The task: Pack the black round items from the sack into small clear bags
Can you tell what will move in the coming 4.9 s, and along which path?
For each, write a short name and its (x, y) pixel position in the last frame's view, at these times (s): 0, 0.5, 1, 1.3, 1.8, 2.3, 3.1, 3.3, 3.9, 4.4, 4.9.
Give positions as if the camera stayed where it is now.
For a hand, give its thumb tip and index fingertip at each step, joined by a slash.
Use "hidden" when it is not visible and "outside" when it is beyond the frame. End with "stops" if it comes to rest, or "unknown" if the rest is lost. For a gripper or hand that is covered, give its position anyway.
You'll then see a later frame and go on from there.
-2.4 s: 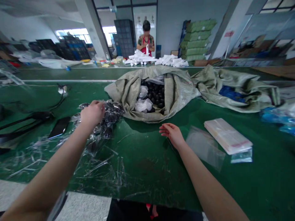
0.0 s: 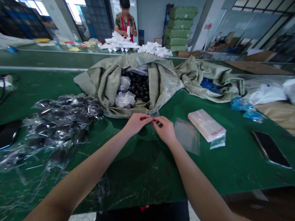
small clear plastic bag: (154, 117) (152, 121) (140, 103) (136, 89) (140, 85) (140, 85) (140, 93) (140, 89) (146, 91) (140, 90) (140, 91)
left hand: (152, 118)/(152, 121) (150, 118)/(149, 122) (140, 110)/(138, 113) (136, 97)/(135, 100) (135, 96)/(133, 99) (135, 97)/(133, 92) (135, 100)/(135, 97) (136, 99)/(136, 97) (139, 96)/(137, 97) (141, 97)/(140, 102) (135, 99)/(133, 102)
right hand: (153, 121)/(151, 119) (157, 118)/(154, 116) (148, 107)/(145, 108) (147, 94)/(145, 97) (150, 94)/(149, 96) (148, 95)/(147, 98) (149, 96)/(149, 98) (149, 96)/(149, 99) (151, 98)/(152, 99) (150, 95)/(150, 98) (149, 96)/(148, 98)

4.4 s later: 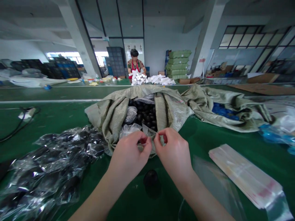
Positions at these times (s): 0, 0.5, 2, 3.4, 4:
black round item: (151, 179) (151, 179) (156, 149) (164, 141) (167, 141)
small clear plastic bag: (148, 136) (148, 137) (147, 144) (161, 141) (163, 139)
left hand: (148, 139)/(147, 144) (141, 141)/(139, 145) (148, 140)/(143, 142) (155, 148)/(154, 144) (156, 146)/(155, 148)
right hand: (159, 135)/(159, 138) (158, 137)/(158, 139) (153, 158)/(156, 144) (159, 142)/(166, 137) (157, 139)/(163, 136)

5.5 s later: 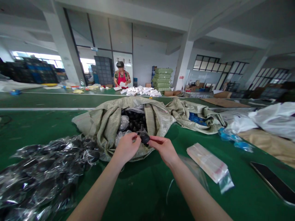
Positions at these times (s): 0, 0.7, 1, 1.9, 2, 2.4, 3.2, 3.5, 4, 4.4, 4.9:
black round item: (145, 138) (145, 139) (143, 145) (145, 165) (145, 166) (145, 164) (151, 162) (153, 164) (153, 162) (153, 162) (153, 168)
small clear plastic bag: (144, 136) (144, 138) (143, 142) (144, 165) (145, 164) (145, 164) (151, 162) (152, 163) (153, 161) (152, 162) (154, 165)
left hand: (139, 137)/(140, 142) (138, 137)/(138, 143) (137, 137)/(136, 143) (145, 150)/(145, 158) (145, 151)/(144, 158) (146, 152)/(143, 157) (148, 156)/(145, 159) (150, 157)/(146, 160) (150, 153)/(146, 157) (150, 154)/(145, 157) (146, 153)/(144, 157)
right hand: (149, 142)/(149, 137) (152, 137)/(150, 140) (149, 135)/(148, 138) (153, 158)/(155, 155) (151, 159)/(152, 154) (153, 154)/(152, 156) (160, 154)/(159, 156) (159, 154)/(159, 156) (159, 154)/(159, 154) (158, 154)/(157, 154) (160, 153)/(159, 156)

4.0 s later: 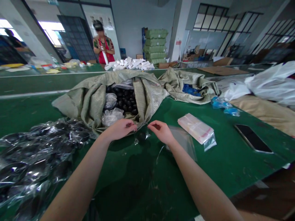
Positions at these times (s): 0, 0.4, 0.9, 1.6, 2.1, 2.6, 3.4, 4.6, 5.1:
black round item: (142, 134) (143, 135) (142, 139) (144, 138) (143, 136) (143, 138) (144, 138) (143, 138) (134, 146)
small clear plastic bag: (142, 134) (142, 134) (143, 137) (145, 137) (143, 135) (143, 138) (144, 138) (143, 137) (134, 143)
left hand: (138, 126)/(136, 131) (138, 127)/(134, 131) (134, 127)/(133, 131) (144, 126)/(145, 126) (145, 126)/(145, 127) (143, 127)/(144, 129) (144, 128)/(144, 129) (116, 118)/(112, 122) (128, 143)/(128, 145)
right hand: (148, 127)/(148, 127) (147, 127)/(146, 127) (148, 126)/(148, 129) (146, 127)/(144, 128) (146, 128)/(143, 129) (146, 129)/(143, 130) (146, 129)/(143, 131) (150, 124)/(151, 125) (141, 130)/(141, 129)

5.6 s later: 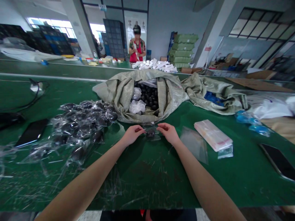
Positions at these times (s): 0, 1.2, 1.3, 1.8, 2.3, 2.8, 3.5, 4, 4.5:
left hand: (146, 131)/(145, 133) (148, 132)/(146, 135) (148, 132)/(146, 136) (147, 133)/(146, 137) (147, 135)/(145, 138) (147, 136)/(146, 137) (146, 133)/(145, 133) (147, 134)/(145, 134) (139, 130)/(137, 129)
right hand: (157, 129)/(157, 128) (163, 124)/(162, 126) (162, 124)/(162, 130) (159, 132)/(160, 133) (158, 133)/(161, 134) (157, 136)/(159, 136) (156, 134)/(158, 135) (155, 133)/(158, 131) (154, 133)/(152, 132)

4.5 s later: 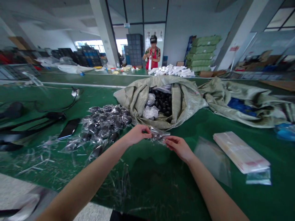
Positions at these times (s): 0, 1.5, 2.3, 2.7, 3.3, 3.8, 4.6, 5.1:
black round item: hidden (161, 111) (153, 136) (154, 135) stops
small clear plastic bag: (213, 160) (208, 153) (187, 136) (177, 140) (157, 124) (155, 117) (160, 118) (155, 122)
left hand: (151, 136)/(149, 135) (165, 108)/(163, 107) (155, 138)/(157, 132) (170, 129)/(168, 133) (162, 119)/(161, 118) (157, 116)/(155, 115) (159, 118)/(159, 117) (154, 119)/(156, 118)
right hand: (165, 141)/(164, 140) (208, 146)/(205, 146) (190, 130)/(186, 131) (181, 134)/(178, 135) (160, 122)/(162, 119) (160, 117)/(161, 118) (161, 116)/(159, 117) (163, 122)/(164, 127)

